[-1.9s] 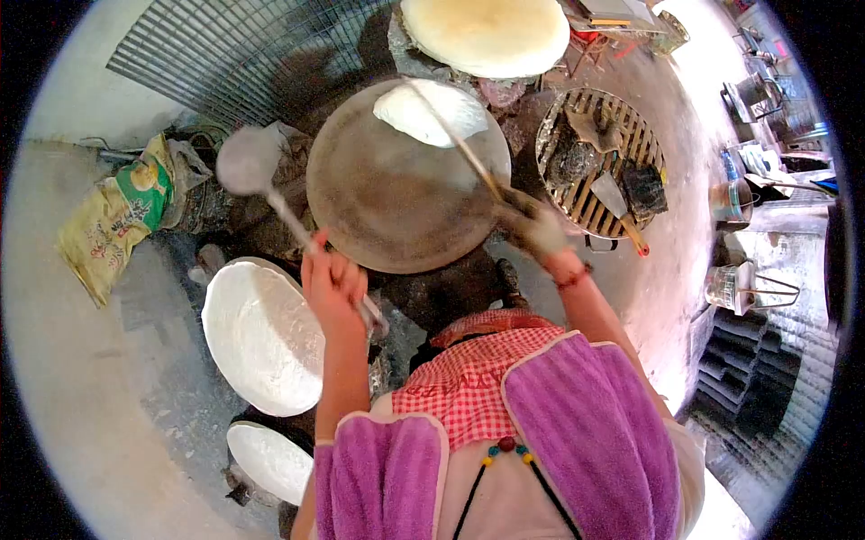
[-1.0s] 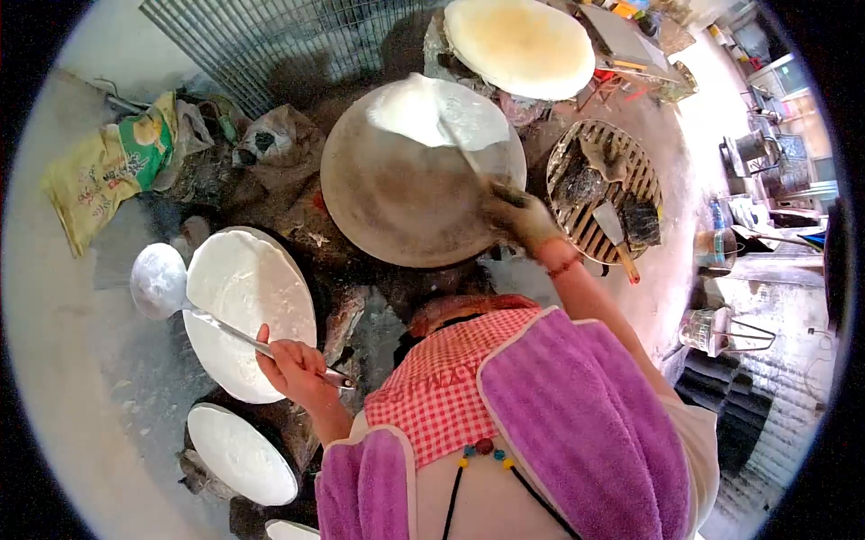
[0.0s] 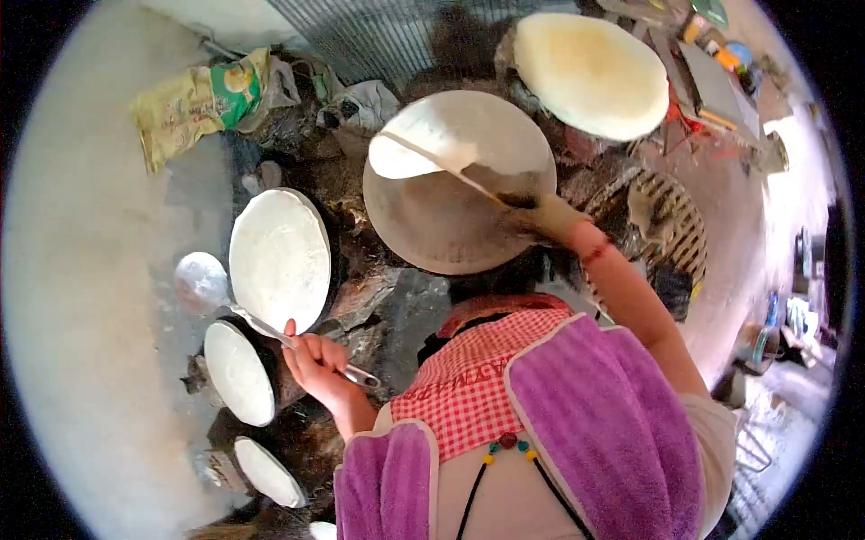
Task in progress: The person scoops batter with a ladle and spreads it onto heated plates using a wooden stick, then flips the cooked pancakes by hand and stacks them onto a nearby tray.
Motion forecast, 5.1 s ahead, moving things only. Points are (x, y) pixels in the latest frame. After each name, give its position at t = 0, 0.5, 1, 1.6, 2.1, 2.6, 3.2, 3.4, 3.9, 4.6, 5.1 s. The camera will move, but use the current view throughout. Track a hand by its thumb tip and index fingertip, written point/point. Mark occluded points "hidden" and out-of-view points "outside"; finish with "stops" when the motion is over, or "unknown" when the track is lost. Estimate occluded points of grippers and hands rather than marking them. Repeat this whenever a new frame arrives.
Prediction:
metal ladle: (246, 315) (248, 309) (273, 259) (362, 259) (380, 285) (246, 330) (251, 342) (273, 349) (335, 370) (387, 279) (436, 302)
flat wooden spreading stick: (443, 165) (475, 166) (463, 141) (458, 218) (547, 244) (412, 253) (476, 265) (531, 211) (538, 194) (481, 217) (453, 236)
left hand: (294, 338)/(292, 319) (291, 333)/(290, 317) (308, 302)/(306, 288) (374, 327)/(357, 299) (371, 334)/(373, 307) (265, 363)/(275, 349) (272, 374)/(279, 357) (303, 381)/(309, 362) (375, 400)/(377, 377) (399, 308)/(408, 293) (439, 290)/(450, 288)
right hand: (512, 212)/(514, 189) (536, 187)/(521, 169) (522, 173)/(520, 159) (513, 236)/(511, 226) (493, 319)/(503, 310) (406, 300)/(413, 298) (496, 315)/(524, 304) (568, 270)/(574, 265) (577, 246)/(571, 219) (503, 276)/(505, 256) (499, 293)/(494, 273)

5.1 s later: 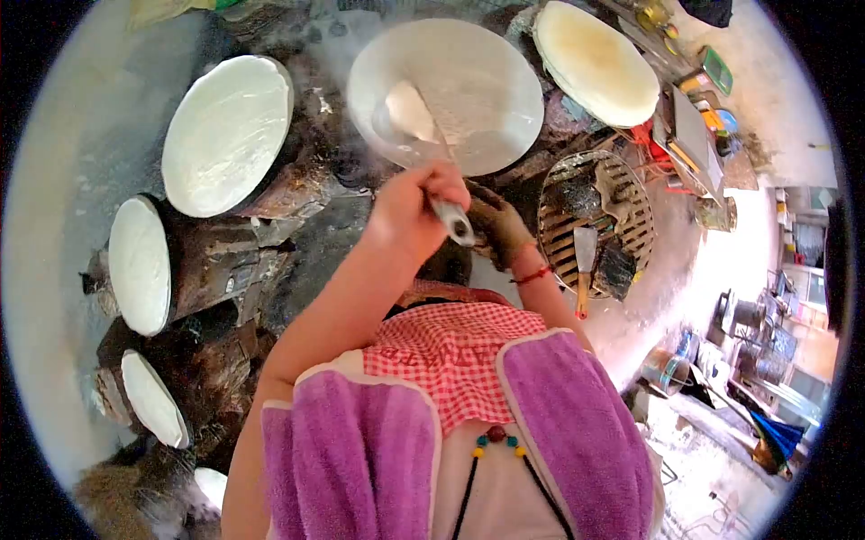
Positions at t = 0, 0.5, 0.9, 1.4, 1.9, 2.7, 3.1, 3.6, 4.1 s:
metal ladle: (422, 169) (325, 196) (224, 422) (250, 461) (197, 435) (239, 509) outside outside outside
flat wooden spreading stick: (438, 132) (426, 154) (325, 224) (276, 87) (193, 172) (129, 320) (128, 355) (167, 462) (231, 468)
left hand: (430, 157)/(443, 156) (324, 258)/(364, 225) (242, 448)/(240, 422) (267, 491)/(263, 469) (217, 469)/(210, 444) (258, 526)/(250, 510) outside outside outside
right hand: (470, 201)/(465, 185) (484, 207)/(475, 186) (407, 285)/(400, 255) (316, 167)/(328, 158) (243, 234)/(246, 224) (175, 338)/(177, 322) (166, 351)/(164, 346) (194, 460)/(189, 447) (232, 460)/(225, 451)

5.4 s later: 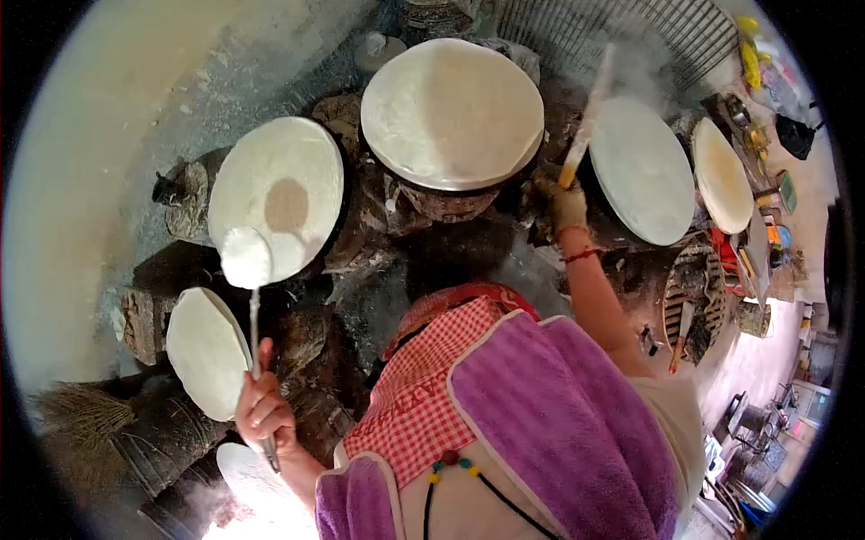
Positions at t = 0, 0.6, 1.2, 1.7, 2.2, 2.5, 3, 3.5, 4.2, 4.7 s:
metal ladle: (254, 317) (256, 261) (238, 240) (390, 185) (542, 146) (618, 134) (605, 111) (520, 76) (392, 103) (280, 134)
flat wooden spreading stick: (587, 119) (561, 56) (576, 14) (779, 144) (736, 151) (717, 155) (726, 177) (599, 98) (495, 83) (525, 85)
thin round pancake: (451, 113) (452, 116) (442, 87) (699, 174) (720, 175) stops
left hand: (243, 376)/(266, 342) (240, 317)/(266, 286) (222, 291)/(248, 268) (345, 246)/(388, 234) unknown
right hand: (544, 178)/(548, 174) (532, 97)/(549, 95) (528, 56)/(555, 54) (762, 149)/(766, 139) unknown

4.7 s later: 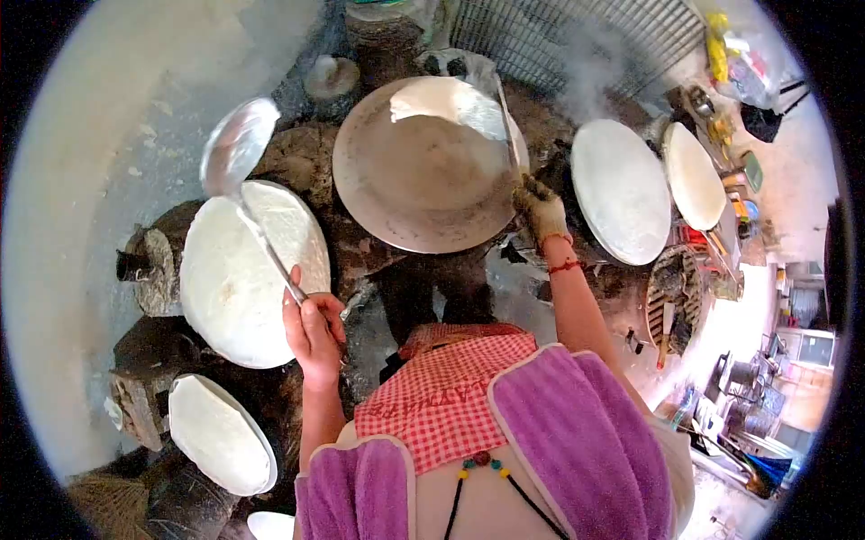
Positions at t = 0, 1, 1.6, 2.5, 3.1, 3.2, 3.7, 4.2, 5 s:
metal ladle: (257, 229) (269, 367) (252, 374) (355, 229) (441, 273) (382, 301) (273, 435) (268, 437) (329, 422)
flat wooden spreading stick: (510, 128) (418, 146) (460, 103) (414, 173) (544, 201) (506, 207) (444, 236) (468, 234) (555, 133)
left hand: (312, 294)/(303, 265) (362, 372)/(331, 361) (336, 379)/(309, 366) (385, 299)/(360, 275) (441, 340)/(429, 312) (421, 370)/(403, 340) (318, 452)/(312, 435) (321, 456)/(313, 435) (395, 434)/(379, 413)
right hand: (504, 187)/(506, 168) (489, 183)/(482, 167) (518, 142)/(510, 127) (496, 189)/(484, 176) (527, 294)/(533, 274) (498, 278)/(500, 265) (475, 297)/(470, 303) (517, 283)/(523, 271) (557, 205)/(552, 185)

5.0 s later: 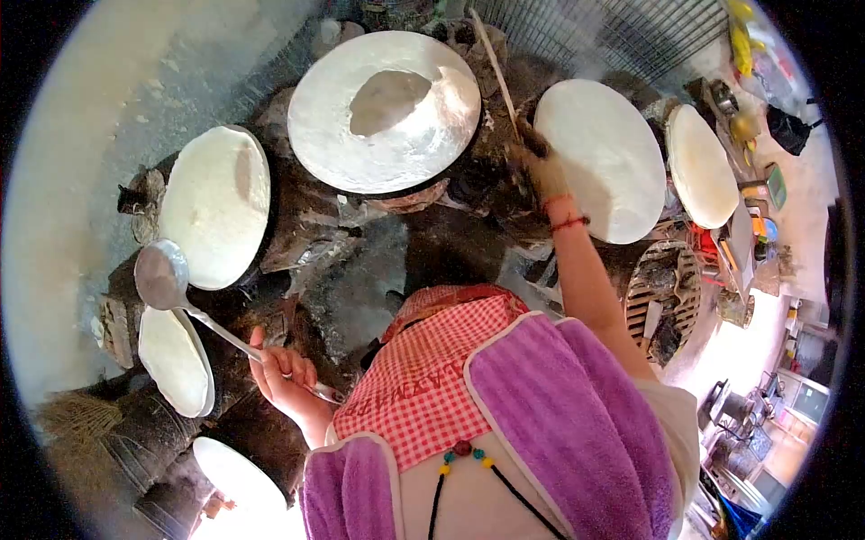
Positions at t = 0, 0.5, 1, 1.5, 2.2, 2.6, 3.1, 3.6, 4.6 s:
metal ladle: (205, 320) (178, 307) (182, 319) (299, 215) (332, 210) (266, 374) (257, 528) (305, 529) (280, 501)
flat wooden spreading stick: (497, 74) (424, 127) (386, 127) (407, 149) (447, 118) (394, 171) (179, 312) (167, 238) (125, 270)
thin round pancake: (176, 359) (176, 359) (176, 359) (176, 359) (176, 359) (176, 359) (176, 359) (176, 359) (171, 398)
left hand: (260, 350)/(256, 328) (222, 337)/(221, 318) (223, 342)/(220, 327) (324, 255)/(334, 238) (327, 259)/(353, 236) (285, 402)/(290, 379) (280, 534)/(269, 520) outside/(315, 526) (300, 516)/(292, 499)
right hand: (496, 152)/(497, 132) (431, 186)/(443, 165) (423, 183)/(431, 159) (477, 195)/(470, 175) (479, 179)/(476, 165) (447, 223)/(436, 203) (254, 361)/(258, 364) (204, 275)/(199, 280) (158, 311)/(164, 290)

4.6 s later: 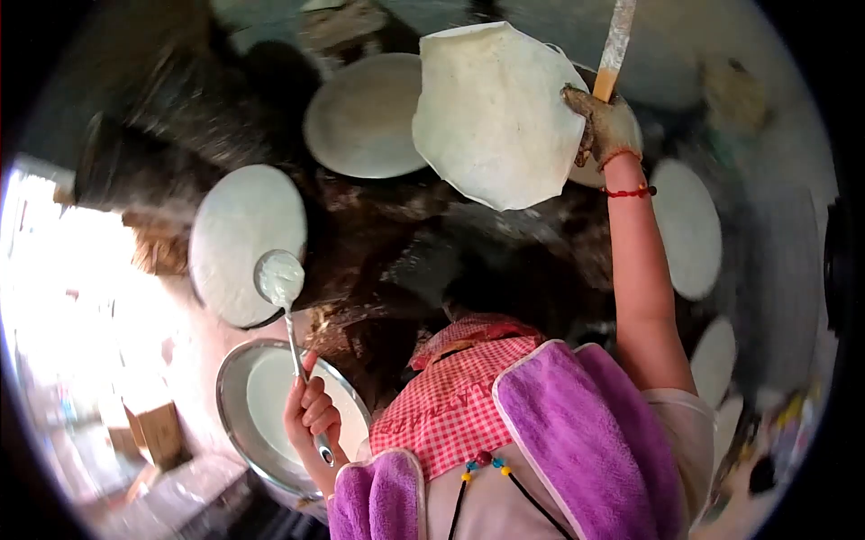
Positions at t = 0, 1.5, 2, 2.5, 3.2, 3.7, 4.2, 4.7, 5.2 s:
metal ladle: (292, 337) (693, 395) (300, 495) (306, 432) (241, 500) (244, 535) (191, 249) (406, 75) (314, 85)
flat wooden spreading stick: (615, 47) hidden (420, 381) (303, 435) (262, 460) (269, 455) (413, 141) (462, 87) (404, 72)
thin round pancake: (497, 116) (734, 449) (729, 439) stops
left hand: (293, 380)/(311, 354) (645, 465)/(683, 434) (314, 503)/(315, 491) (325, 447)/(333, 448) (258, 504)/(264, 496) outside/(260, 539) (199, 306)/(226, 278) (406, 80)/(425, 87) (338, 95)/(340, 94)
right hand: (570, 86)/(573, 88) (706, 455)/(712, 448) (506, 435)/(497, 407) (327, 443)/(329, 423) (323, 454)/(294, 444) (310, 435)/(303, 430) (467, 208)/(448, 226) (500, 159)/(490, 151) (417, 121)/(417, 118)

